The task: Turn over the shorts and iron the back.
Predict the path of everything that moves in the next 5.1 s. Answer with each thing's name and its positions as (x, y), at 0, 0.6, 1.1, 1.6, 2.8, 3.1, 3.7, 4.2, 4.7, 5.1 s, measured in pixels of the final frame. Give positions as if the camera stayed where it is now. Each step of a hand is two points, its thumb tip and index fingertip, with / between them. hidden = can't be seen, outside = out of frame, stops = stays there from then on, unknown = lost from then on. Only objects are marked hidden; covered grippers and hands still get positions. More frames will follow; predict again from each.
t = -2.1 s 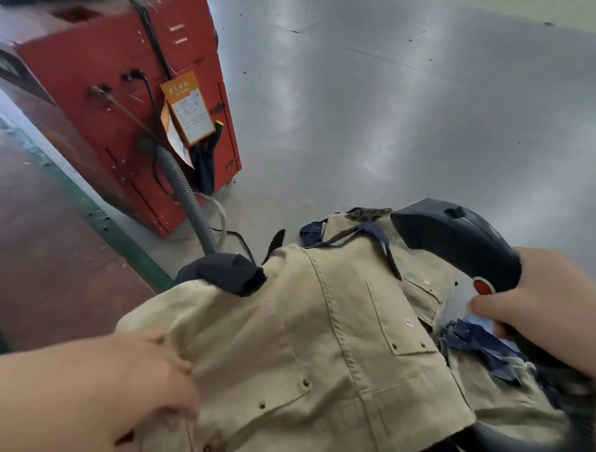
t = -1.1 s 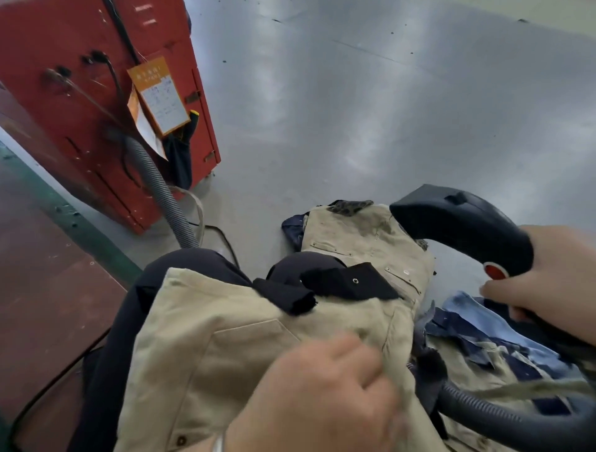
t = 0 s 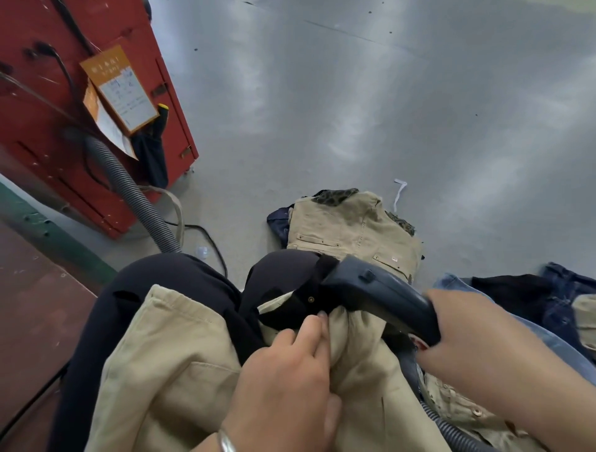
black handheld iron with hose: (386, 294) (418, 271) (378, 195) (364, 256) (421, 299) (352, 259) (349, 304) (373, 219) (354, 293) (347, 200)
khaki shorts with black patches: (242, 377) (243, 374) (241, 374) (239, 375) (240, 376) (239, 376) (243, 396) (246, 370) (255, 375) (250, 374)
left hand: (325, 417)/(316, 335) (321, 366)/(326, 343) (324, 382)/(325, 349) (317, 376)/(318, 348) (313, 392)/(312, 343) (307, 369)/(313, 342) (313, 359)/(316, 365) (343, 354)/(351, 311) (352, 408)/(350, 362) (358, 409)/(354, 364)
right hand: (412, 339)/(420, 330) (441, 323)/(446, 308) (397, 245)/(404, 235) (395, 299)/(398, 291) (433, 366)/(437, 345) (379, 300)/(382, 292) (375, 342)/(380, 323) (408, 295)/(409, 271) (388, 327)/(397, 318) (379, 252)/(383, 244)

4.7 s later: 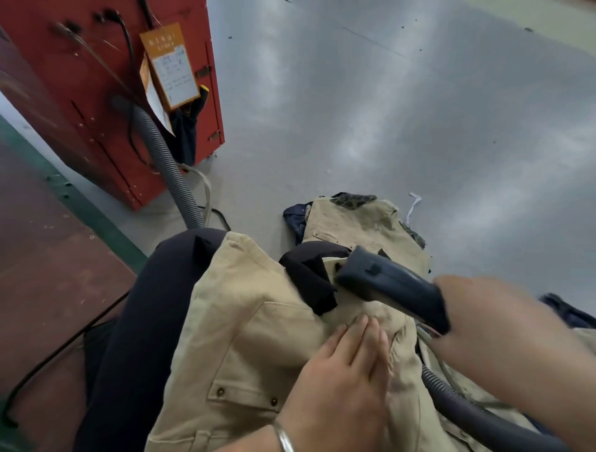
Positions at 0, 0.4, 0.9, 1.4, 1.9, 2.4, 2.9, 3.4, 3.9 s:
black handheld iron with hose: (396, 287) (397, 200) (387, 262) (437, 282) (399, 215) (339, 302) (450, 220) (405, 281) (482, 256)
khaki shorts with black patches: (284, 354) (282, 351) (284, 349) (284, 350) (281, 345) (302, 354) (312, 353) (305, 337) (309, 336)
left hand: (377, 395)/(377, 353) (387, 395)/(381, 355) (374, 388)/(376, 348) (381, 379)/(381, 351) (383, 377)/(378, 351) (260, 364)/(278, 347) (262, 383)/(278, 367) (355, 402)/(360, 378) (367, 399)/(362, 384)
right hand: (425, 322)/(439, 314) (422, 252)/(427, 246) (416, 305)/(421, 295) (461, 341)/(465, 335) (416, 276)/(428, 265) (373, 328)/(385, 323) (444, 289)/(461, 289) (425, 333)/(429, 325) (485, 320)/(503, 312)

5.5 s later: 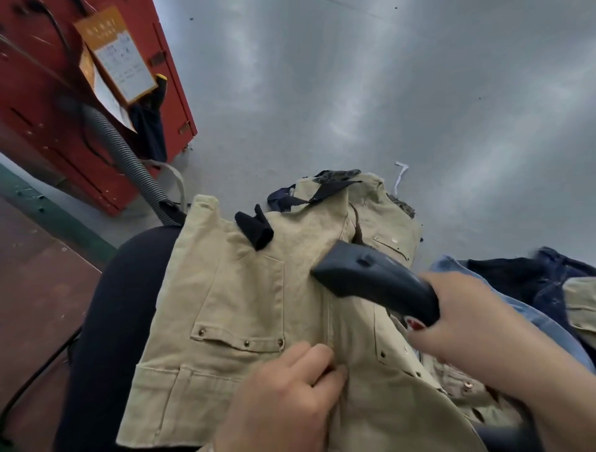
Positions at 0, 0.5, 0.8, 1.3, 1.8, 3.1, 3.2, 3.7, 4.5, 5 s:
black handheld iron with hose: (382, 280) (477, 195) (443, 219) (382, 262) (479, 171) (373, 327) (353, 290) (394, 309) (423, 246) (357, 214)
khaki shorts with black patches: (298, 322) (306, 308) (305, 302) (294, 303) (290, 295) (287, 297) (283, 298) (285, 295) (288, 290) (289, 287)
left hand: (332, 367)/(339, 367) (340, 411)/(347, 374) (364, 356)/(369, 340) (347, 368)/(343, 384) (350, 361)/(352, 372) (352, 384)/(350, 379) (346, 390)/(347, 380) (352, 387)/(349, 386) (343, 438)/(351, 383) (355, 438)/(363, 386)
right hand: (408, 328)/(409, 318) (472, 262)/(485, 255) unknown

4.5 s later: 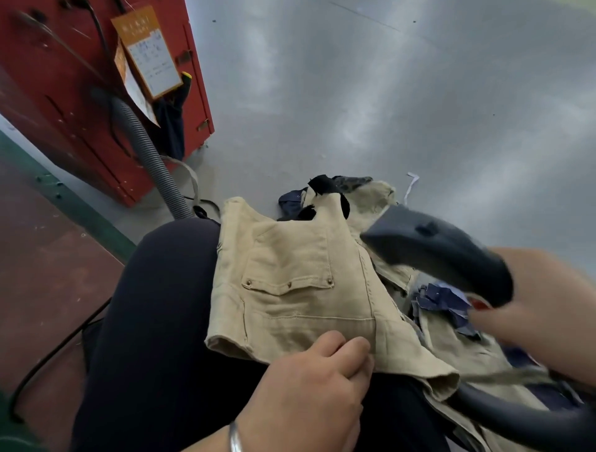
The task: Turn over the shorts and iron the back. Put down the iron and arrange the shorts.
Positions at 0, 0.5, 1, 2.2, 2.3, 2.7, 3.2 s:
black handheld iron with hose: (442, 253) (376, 218) (477, 302) (403, 228) (392, 227) (329, 54) hidden
khaki shorts with black patches: (305, 287) (308, 285) (312, 284) (323, 286) (321, 288) (287, 224) hidden
left hand: (356, 435)/(364, 382) (368, 435)/(376, 386) (372, 395)/(385, 371) (262, 388)/(295, 298) (244, 342)/(275, 296) (154, 117)/(190, 100) unknown
right hand: (462, 315)/(469, 299) (394, 260)/(398, 253) (500, 380)/(476, 335) (421, 289)/(427, 260) (415, 280)/(419, 253) (351, 112)/(353, 87) unknown

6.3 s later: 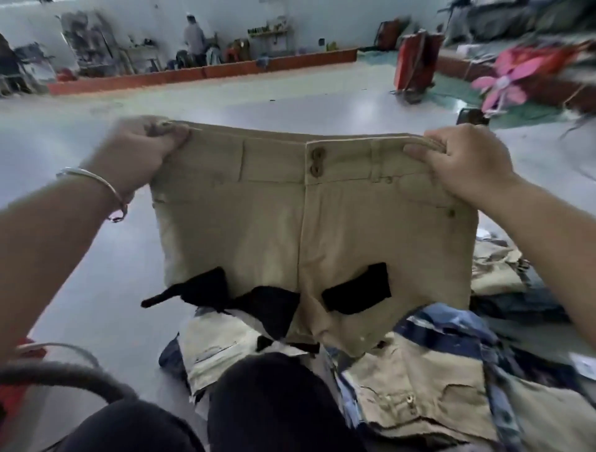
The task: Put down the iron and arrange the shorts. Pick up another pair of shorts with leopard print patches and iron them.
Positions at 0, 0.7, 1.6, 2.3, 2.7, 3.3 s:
khaki shorts with black patches: (312, 238) (406, 361) (419, 380) (407, 356) stops
khaki shorts with leopard patches: (219, 345) (219, 345) (219, 345) (219, 345) (251, 325) (250, 318)
left hand: (192, 119)/(195, 133) (357, 374)/(351, 380) (363, 393)/(354, 395) (201, 312)/(201, 320) (200, 357)/(195, 363) (193, 330)/(191, 329)
right hand: (405, 138)/(426, 160) (471, 388)/(453, 374) (460, 417)/(457, 392) (317, 331)/(314, 328) (287, 339)/(318, 322) (301, 314)/(304, 314)

